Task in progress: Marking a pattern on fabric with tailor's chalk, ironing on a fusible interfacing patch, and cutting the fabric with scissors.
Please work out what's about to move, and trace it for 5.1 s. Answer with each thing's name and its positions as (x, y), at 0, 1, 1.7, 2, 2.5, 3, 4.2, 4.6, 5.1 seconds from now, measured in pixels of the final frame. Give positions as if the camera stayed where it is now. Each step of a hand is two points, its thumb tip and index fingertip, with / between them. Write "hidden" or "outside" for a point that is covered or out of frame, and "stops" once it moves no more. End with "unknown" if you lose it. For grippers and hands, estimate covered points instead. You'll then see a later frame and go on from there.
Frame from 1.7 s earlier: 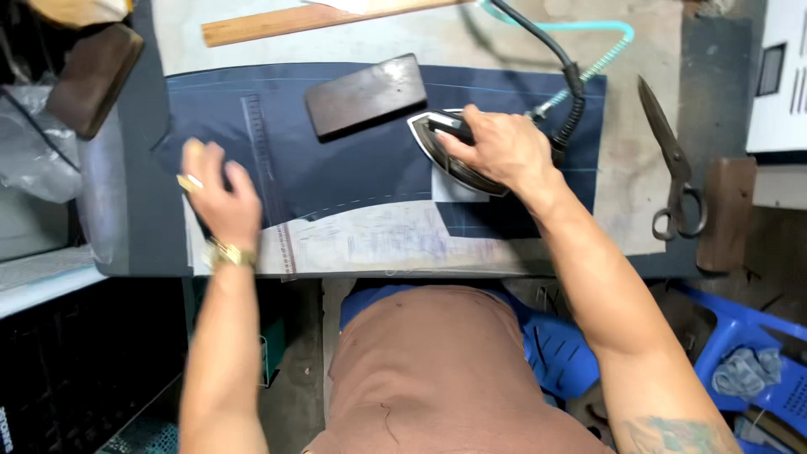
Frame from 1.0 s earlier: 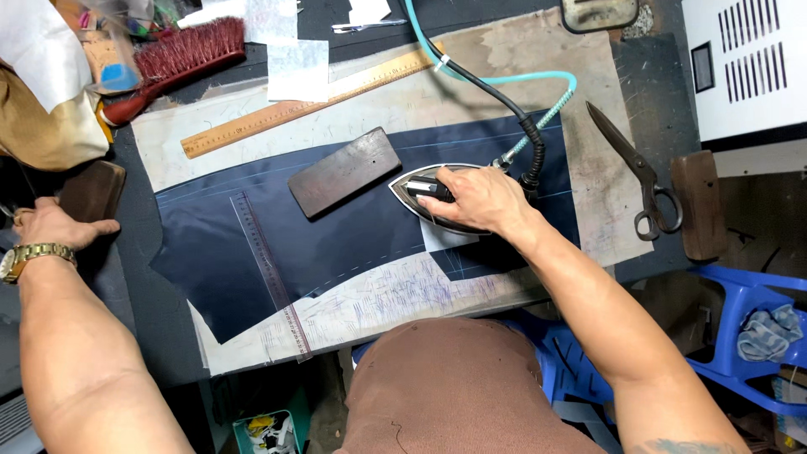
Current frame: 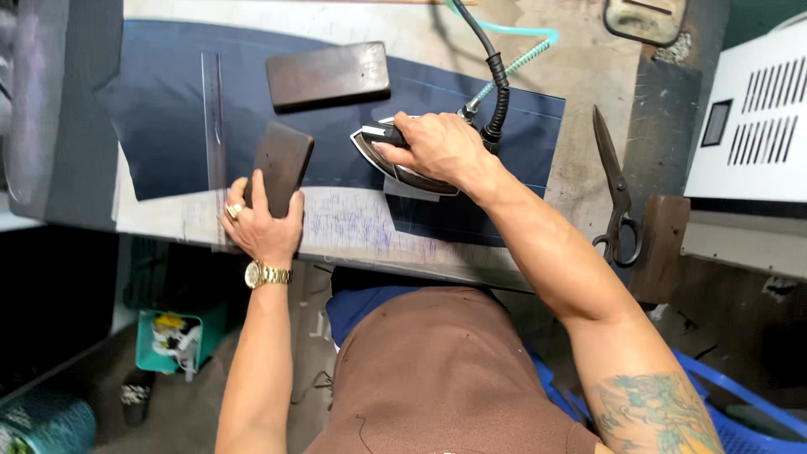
steam iron: (410, 156) (417, 193) (394, 133) (420, 131) (399, 133) (373, 144) (388, 190) (411, 191) (390, 146)
small dark metal weight block: (280, 170) (269, 167) (273, 165) (272, 165) (270, 164) (263, 168) (266, 166) (266, 165) (274, 164)
left hand: (297, 193)/(259, 171) (296, 187)/(260, 178) (293, 189)/(259, 183) (292, 190)/(260, 183) (291, 189)/(259, 183) (277, 190)/(259, 181) (272, 190)/(259, 181) stops
right hand: (380, 151)/(410, 140) (402, 195)/(418, 172) (374, 115)/(412, 112) (405, 112)/(443, 109) (383, 121)/(420, 112) (359, 138)/(394, 122) (381, 209)/(409, 184) (396, 201)/(422, 186) (370, 132)/(407, 130)

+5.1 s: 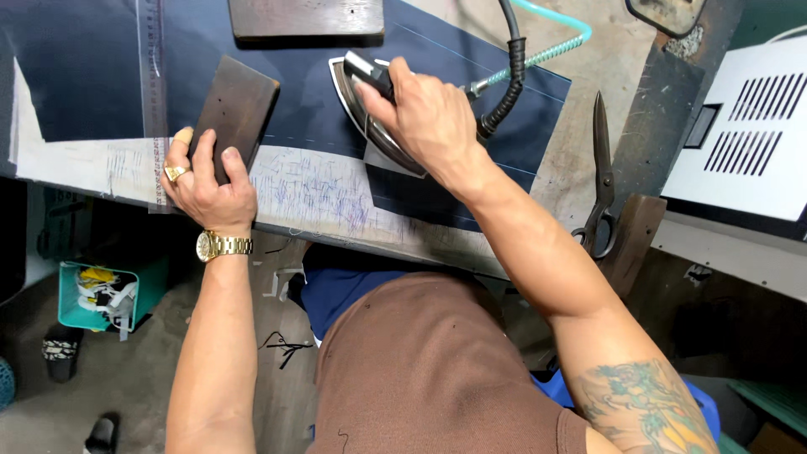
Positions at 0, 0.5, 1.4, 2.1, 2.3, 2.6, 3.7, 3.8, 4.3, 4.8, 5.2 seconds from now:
steam iron: (382, 111) (425, 104) (372, 110) (382, 153) (388, 164) (390, 163) (446, 141) (448, 142) (537, 167) (662, 47) (672, 26)
small dark metal weight block: (236, 117) (235, 120) (234, 120) (236, 120) (237, 120) (235, 121) (294, 124) (330, 120) (432, 121) (419, 135) (449, 118)
left hand: (226, 149)/(213, 135) (227, 150)/(214, 135) (225, 151)/(213, 136) (231, 151)/(215, 134) (231, 150)/(215, 133) (237, 151)/(216, 130) (306, 160)/(286, 128) (338, 152)/(323, 121) (423, 159)/(427, 121) (412, 168)/(411, 134) (440, 142)/(444, 109)
right hand: (360, 92)/(403, 95) (417, 77)/(458, 85) (347, 112)/(387, 98) (353, 167)/(385, 158) (359, 186)/(390, 174) (366, 169)/(391, 152) (456, 116)/(489, 115) (460, 118)/(490, 118) (557, 132)/(570, 135) outside/(721, 14) outside

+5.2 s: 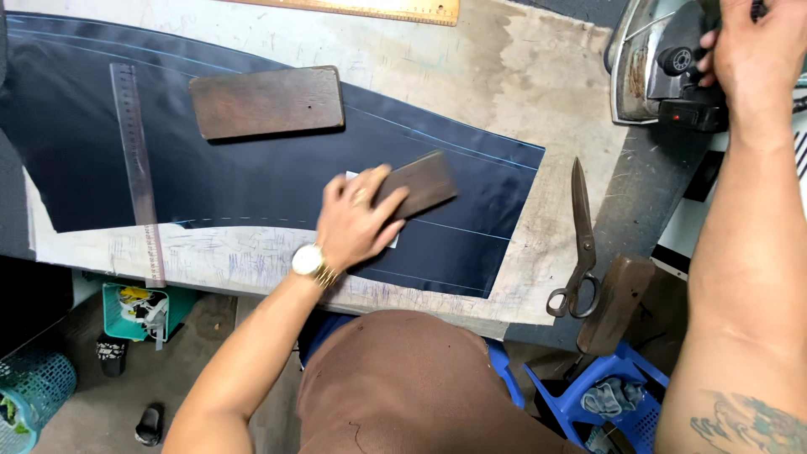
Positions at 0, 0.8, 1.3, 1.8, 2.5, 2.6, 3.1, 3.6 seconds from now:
steam iron: (668, 66) (657, 104) stops
small dark metal weight block: (411, 189) (456, 76) stops
large dark metal weight block: (266, 103) (308, 19) (277, 10) stops
clear plastic ruler: (137, 174) (137, 174) (130, 145) (30, 183) outside outside outside outside
navy fabric panel: (265, 170) (265, 170) (265, 170) (265, 170) (265, 170) (265, 170) (265, 170) (276, 155)
left hand: (401, 215)/(402, 186) (313, 43)/outside (152, 191)/(142, 171) (38, 234)/(28, 214) (58, 152)/(56, 132) (46, 155)/(43, 133) (172, 151)/(186, 141) (208, 154)/(223, 163)
right hand: outside/(723, 7) (550, 184)/(556, 174) (444, 253)/(448, 246) (387, 197)/(400, 185) (392, 185)/(382, 175) (446, 192)/(442, 182) (503, 234)/(513, 233) (486, 238)/(490, 231)

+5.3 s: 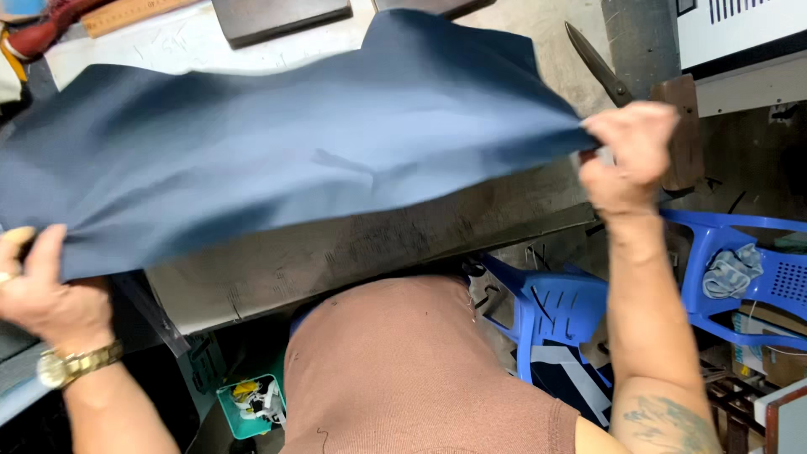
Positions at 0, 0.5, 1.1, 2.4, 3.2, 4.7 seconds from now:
steam iron: outside outside outside hidden hidden (393, 140)
navy fabric panel: (303, 145) (310, 192) (295, 191) stops
white interfacing patch: hidden hidden outside (379, 137) (381, 126) (362, 149)
left hand: (74, 240)/(71, 224) (135, 293)/(139, 253) outside (364, 155)/(351, 139) (372, 167)/(368, 135) (345, 171)/(329, 133)
right hand: (601, 143)/(585, 125) (516, 203)/(505, 195) (525, 202)/(525, 192) (401, 155)/(414, 136) (405, 138)/(407, 123) (365, 126)/(394, 117)

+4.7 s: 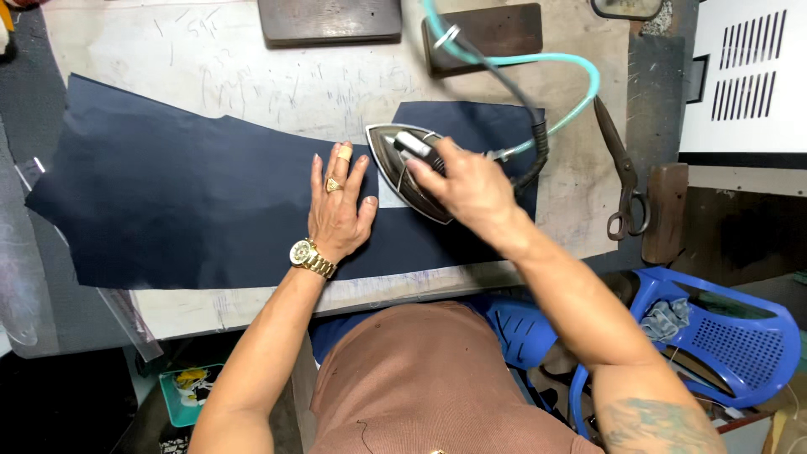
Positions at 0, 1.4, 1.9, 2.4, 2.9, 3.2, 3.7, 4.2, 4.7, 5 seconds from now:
steam iron: (419, 168) (378, 171) (397, 151) (398, 150) (368, 194) (389, 231) (430, 159) (398, 213) (381, 171) (384, 165)
small dark metal weight block: (484, 38) (251, 176) (251, 193) (251, 193) (300, 287) (313, 303) (321, 319) (313, 339) (304, 330) (301, 334)
large dark metal weight block: (330, 20) (330, 20) (341, 4) (297, 64) (234, 187) stops
left hand: (373, 195)/(368, 157) (270, 206)/(238, 173) (328, 49)/outside (319, 110)/(284, 66) (318, 274)/(280, 274) (315, 272)/(276, 274) (316, 274)/(278, 275) (316, 279)/(281, 277) (310, 281)/(281, 268) (311, 282)/(283, 266)
right hand: (413, 166)/(439, 159) (352, 176)/(389, 169) (375, 153)/(412, 146) (377, 158)/(412, 145) (358, 226)/(380, 194) (380, 264)/(395, 234) (416, 156)/(447, 143) (381, 227)/(407, 206) (366, 154)/(396, 135) (375, 146)/(405, 128)

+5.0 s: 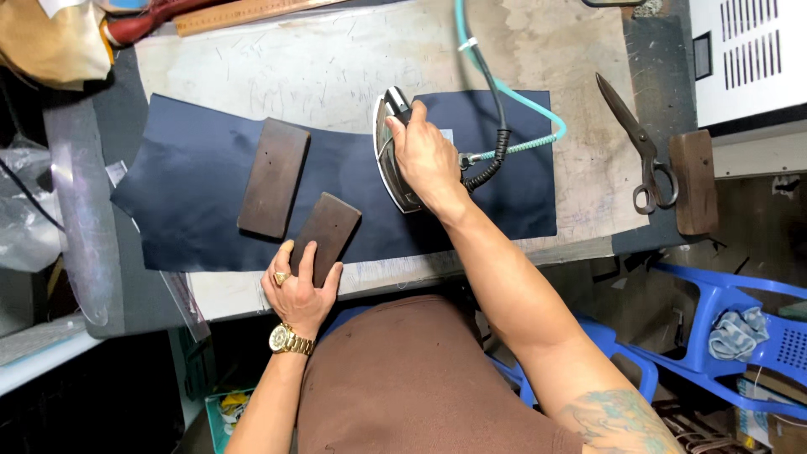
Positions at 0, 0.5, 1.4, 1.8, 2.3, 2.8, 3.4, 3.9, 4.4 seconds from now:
steam iron: (401, 149) (401, 151) (430, 126) (436, 133) (401, 166) (445, 182) (408, 143) (442, 130) (482, 112)
small dark metal weight block: (324, 238) (328, 229) (339, 219) (339, 217) (334, 218) (329, 216) (321, 217) (338, 213) (443, 206)
left hand: (340, 261)/(315, 244) (346, 251)/(324, 230) (350, 248)/(325, 230) (348, 248)/(323, 238) (345, 246)/(317, 239) (347, 242)/(313, 236) (342, 247)/(309, 239) (359, 245)/(331, 233) (442, 242)/(431, 219)
right hand: (389, 121)/(416, 111) (389, 119)/(414, 115) (413, 98)/(446, 105) (426, 138)/(451, 118) (384, 187)/(399, 164) (440, 212)/(453, 195) (390, 146)/(409, 127) (430, 129)/(450, 112) (463, 120)/(479, 99)

